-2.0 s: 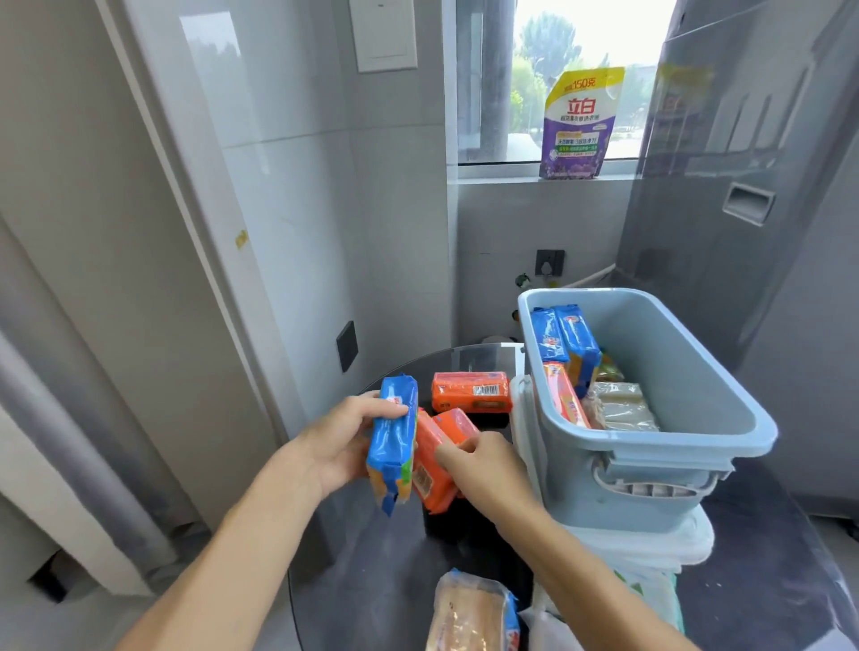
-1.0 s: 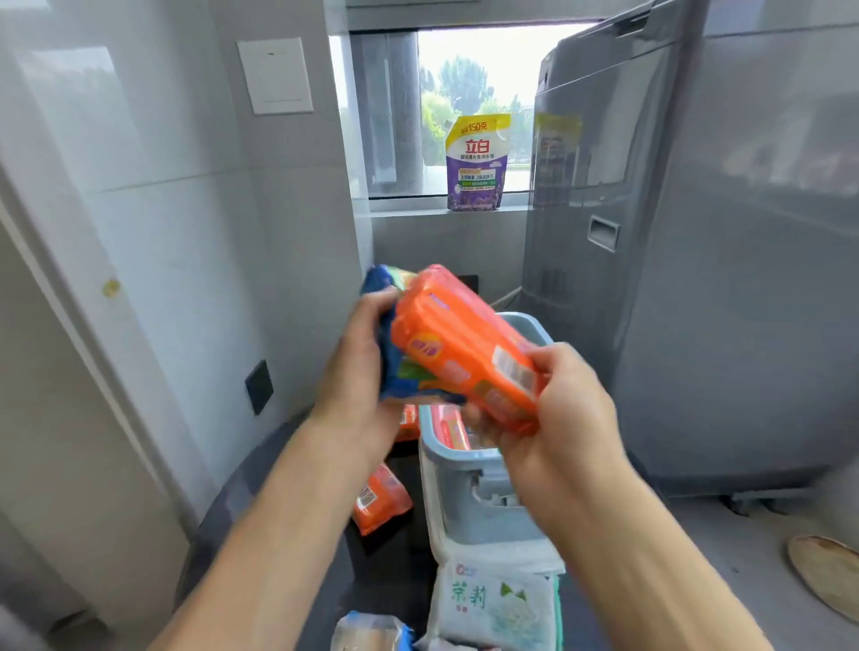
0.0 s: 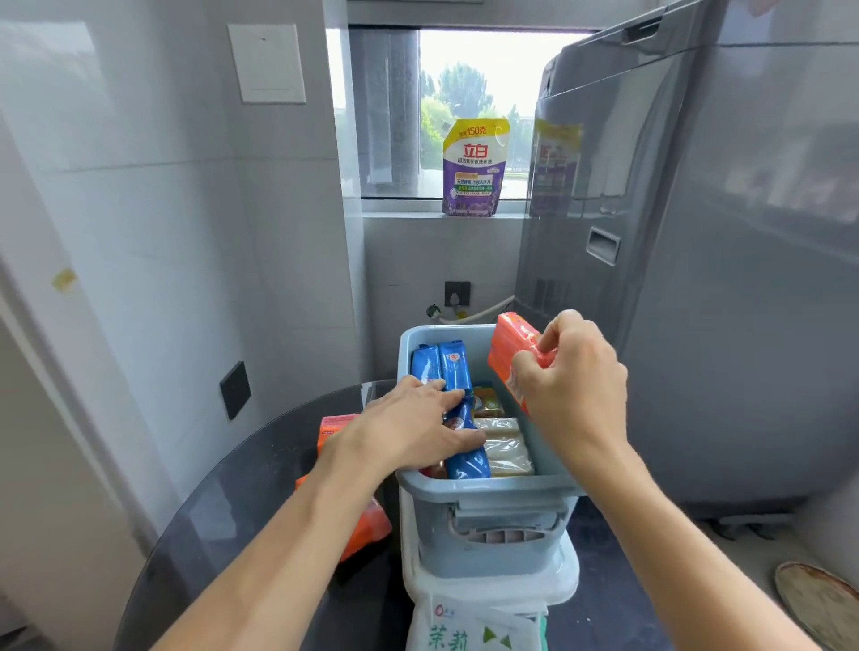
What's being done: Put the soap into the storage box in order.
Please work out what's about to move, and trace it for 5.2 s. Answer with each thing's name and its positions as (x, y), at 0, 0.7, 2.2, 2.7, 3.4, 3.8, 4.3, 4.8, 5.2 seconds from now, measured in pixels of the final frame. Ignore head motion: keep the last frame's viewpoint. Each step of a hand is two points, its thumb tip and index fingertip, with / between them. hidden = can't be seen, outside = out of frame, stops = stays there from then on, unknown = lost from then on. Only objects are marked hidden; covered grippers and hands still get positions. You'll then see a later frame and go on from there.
orange wrapped soap bar: (517, 352) (476, 376) stops
orange wrapped soap bar: (356, 523) (356, 523) (318, 532) (338, 405) (492, 437) stops
orange wrapped soap bar: (336, 430) (336, 430) (335, 449) (297, 347) (425, 345) (460, 350) (550, 365) (492, 360) (505, 378)
left hand: (487, 427)/(462, 381) (489, 425)/(466, 392) (342, 464)/(319, 439) (290, 332)/(316, 338) (421, 322)/(424, 321) (469, 334)/(448, 315) (503, 441)/(500, 449) (493, 440)/(492, 448) (498, 440)/(499, 440)
right hand: (525, 349)/(540, 350) (481, 390)/(480, 372) (321, 565)/(342, 508) (352, 376)/(339, 375) (496, 425)/(489, 402) (476, 419)/(465, 337) (565, 360)/(563, 363) (478, 363)/(500, 348) (519, 378)/(497, 372)

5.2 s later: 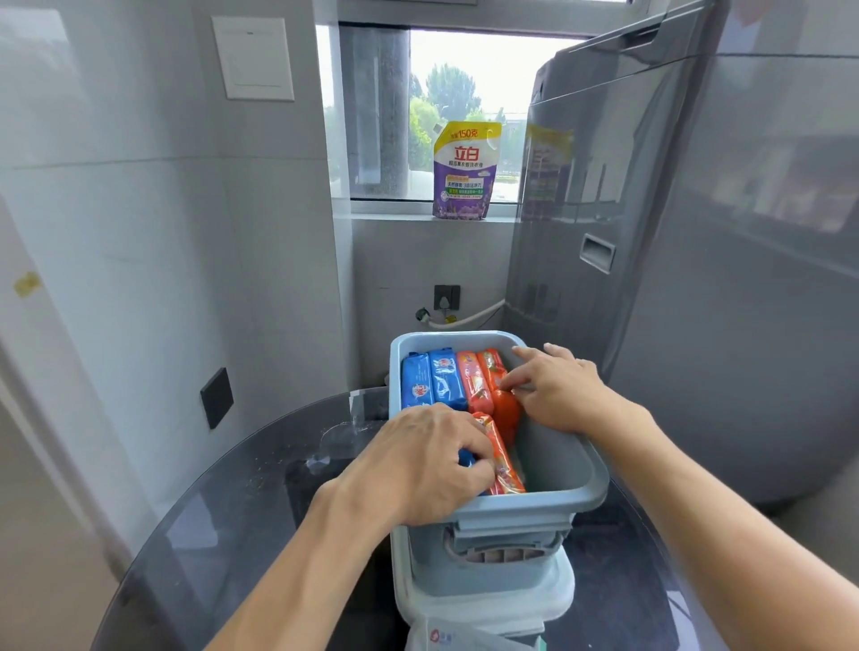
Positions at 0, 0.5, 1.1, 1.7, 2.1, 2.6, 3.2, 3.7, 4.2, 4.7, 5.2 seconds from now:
orange wrapped soap bar: (501, 389) (518, 439) stops
tan soap in clear and blue wrapper: outside outside outside (457, 576) (583, 399) (528, 445) (534, 452) (393, 475) stops
light blue plastic storage box: (494, 459) (494, 459) (494, 459) (494, 459) (494, 459) (494, 459) (494, 459) (443, 466) (407, 462) (444, 461) (452, 465)
left hand: (496, 458)/(496, 456) (486, 462)/(487, 479) (467, 465)/(451, 490) (441, 459)/(432, 470) (445, 449)/(459, 454) (444, 449)/(457, 458) (425, 454)/(453, 430) (401, 456)/(383, 438) (326, 433)/(316, 429) (317, 451)/(334, 413) (398, 459)/(393, 435)
right hand: (515, 389)/(491, 382) (528, 458)/(514, 444) outside (455, 645)/(421, 541) (540, 374)/(551, 378) (500, 415)/(526, 402) (551, 431)/(523, 429) (510, 465)/(510, 489) (401, 513)/(412, 527) (308, 581)/(290, 485) outside/(422, 591)

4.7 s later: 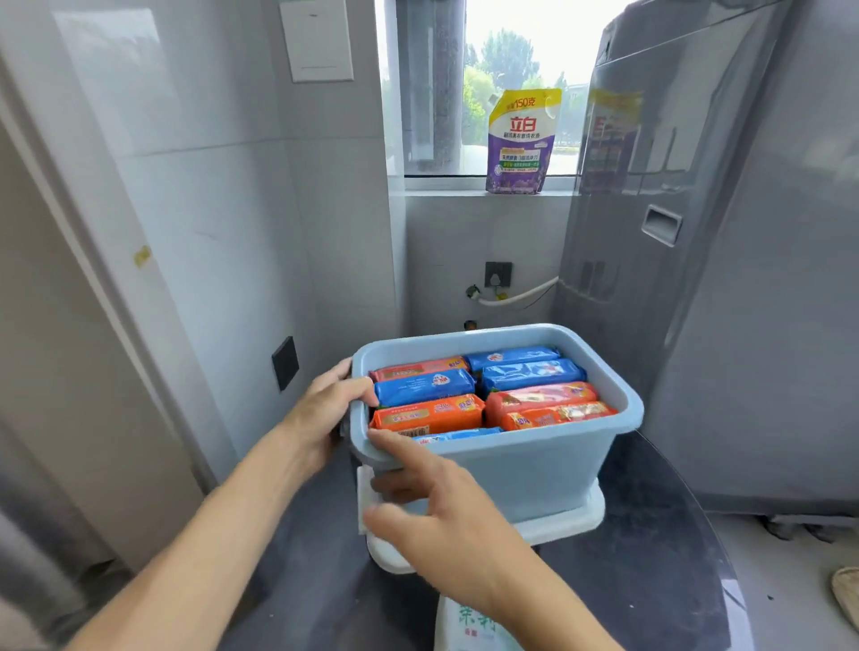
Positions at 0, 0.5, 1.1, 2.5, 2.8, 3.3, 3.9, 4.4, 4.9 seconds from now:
white and green wrapped soap bar: (472, 625) (472, 625) (474, 594) (587, 336) (437, 381) (400, 408) (393, 413) hidden hidden
left hand: (378, 406)/(393, 374) (452, 415)/(447, 395) (435, 417)/(434, 393) (440, 422)/(452, 366) (436, 417)/(444, 388) (404, 414)/(437, 383) (421, 401)/(437, 381) (426, 404)/(435, 382) (429, 403)/(439, 383)
right hand: (375, 508)/(359, 429) (504, 586)/(471, 533) (492, 627)/(476, 551) (593, 345)/(586, 298) (463, 400)/(451, 347) (422, 417)/(411, 396) (411, 444)/(395, 418) (421, 452)/(436, 444) (400, 462)/(412, 447)

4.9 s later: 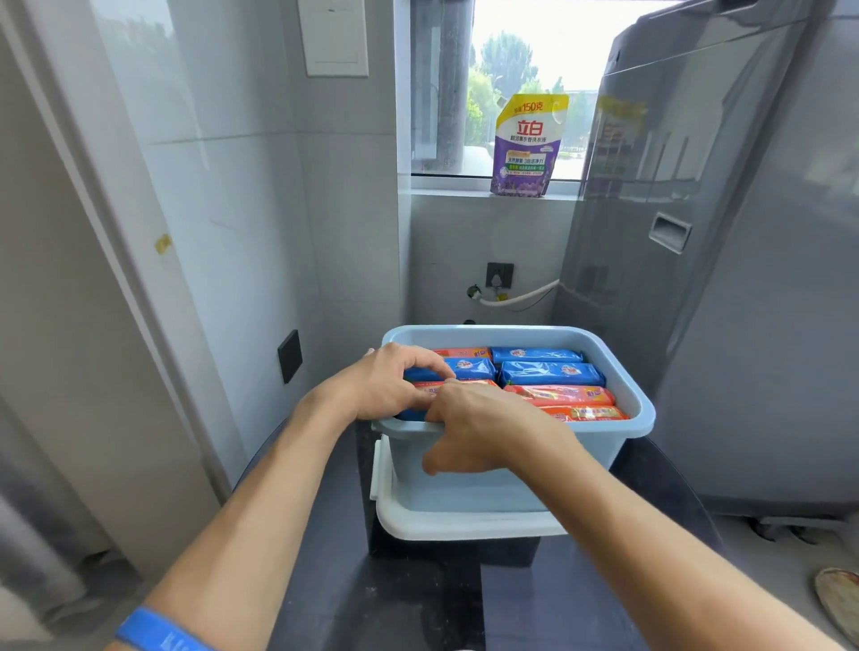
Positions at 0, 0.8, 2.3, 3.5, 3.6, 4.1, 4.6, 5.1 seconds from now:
white and pink wrapped soap bar: outside outside (436, 398) (488, 335) (518, 326) (567, 323) (615, 315) (596, 389)
light blue plastic storage box: (510, 419) (510, 419) (510, 419) (510, 419) (510, 419) (510, 419) (505, 418) (571, 516)
left hand: (448, 399)/(456, 381) (434, 426)/(451, 354) (410, 371)/(398, 346) (414, 386)/(411, 382) (439, 377)/(433, 370) (476, 365)/(455, 364) (562, 416)/(564, 366) (552, 411)/(563, 377)
right hand: (422, 456)/(433, 443) (475, 446)/(488, 439) (440, 401)/(419, 370) (475, 343)/(503, 316) (503, 319)/(538, 315) (579, 311)/(578, 317) (630, 309)/(623, 313) (622, 425)/(590, 371)

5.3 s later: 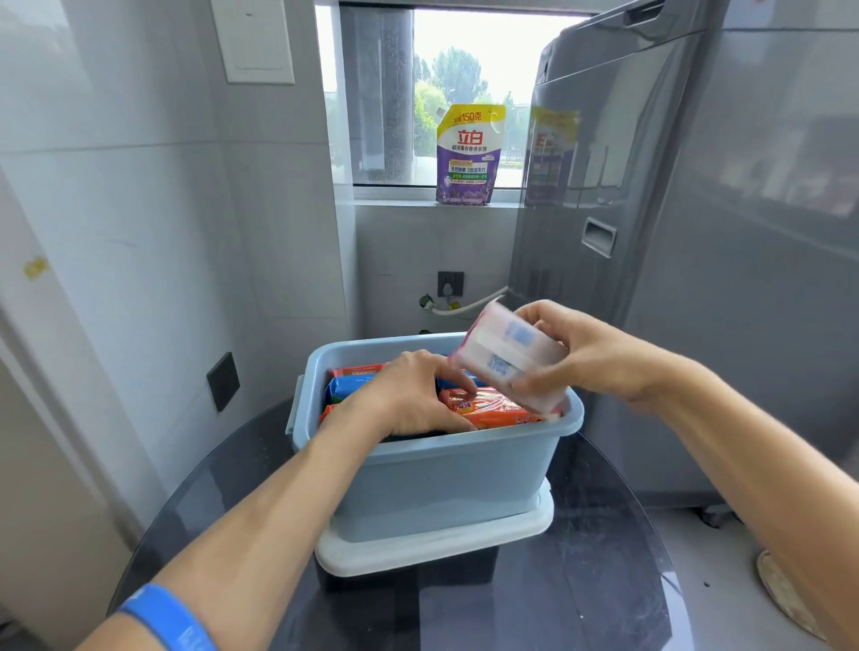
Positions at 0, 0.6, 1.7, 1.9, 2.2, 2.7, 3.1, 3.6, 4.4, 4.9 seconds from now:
white and pink wrapped soap bar: (511, 356) (509, 370) (522, 332) (559, 335) (517, 384) (509, 416) (520, 440) (514, 434) (507, 432) (506, 432)
left hand: (476, 426)/(482, 396) (480, 415)/(479, 386) (447, 488)/(380, 512) (502, 441)/(512, 432) (496, 447)/(520, 441) (483, 456)/(494, 456) (476, 458)/(466, 466) (472, 450)/(465, 464) (473, 446)/(479, 443) (451, 418)/(445, 423)
right hand: (513, 401)/(504, 340) (521, 410)/(502, 388) (513, 345)/(517, 324) (538, 342)/(576, 309) (501, 370)/(521, 340) (480, 394)/(485, 385) (474, 392)/(477, 388) (454, 376)/(460, 368) (427, 337)/(465, 380) (415, 330)/(462, 370)

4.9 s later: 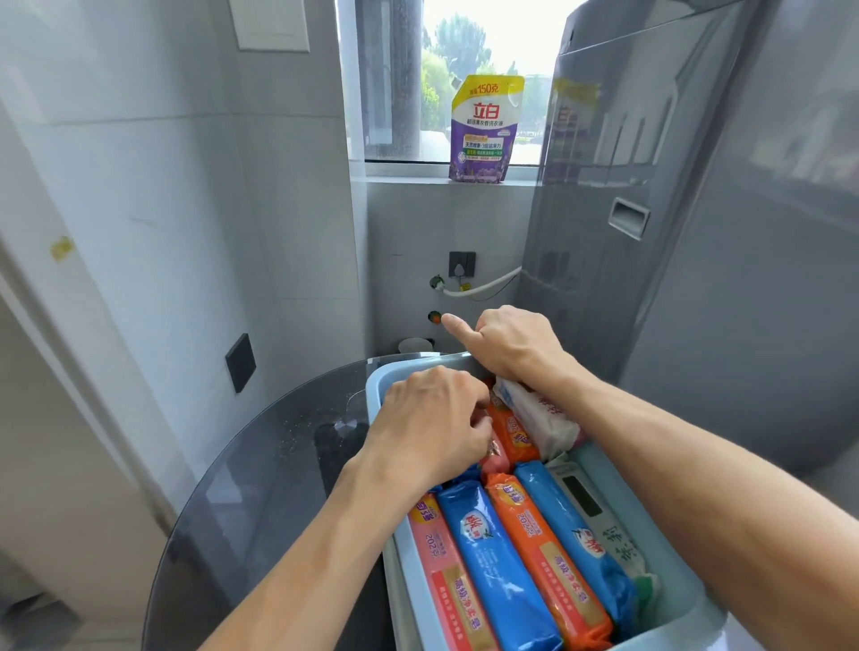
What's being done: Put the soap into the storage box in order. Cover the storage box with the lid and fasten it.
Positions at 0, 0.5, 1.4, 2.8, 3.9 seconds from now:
white and pink wrapped soap bar: (540, 416) (528, 397) (541, 399) (541, 399) hidden
light blue plastic storage box: (534, 517) (534, 517) (512, 515) (377, 474) (405, 493)
white box lid with grey handle: (400, 604) (400, 604) (400, 604) (503, 588) (424, 397)
left hand: (491, 404)/(482, 408) (490, 398)/(480, 411) (398, 502)/(407, 451) (468, 532)/(442, 477) (316, 369)/(300, 350)
right hand: (447, 313)/(493, 354) (522, 435)/(510, 371) (580, 424)/(557, 440) (554, 540)/(566, 540) (437, 327)/(425, 331)

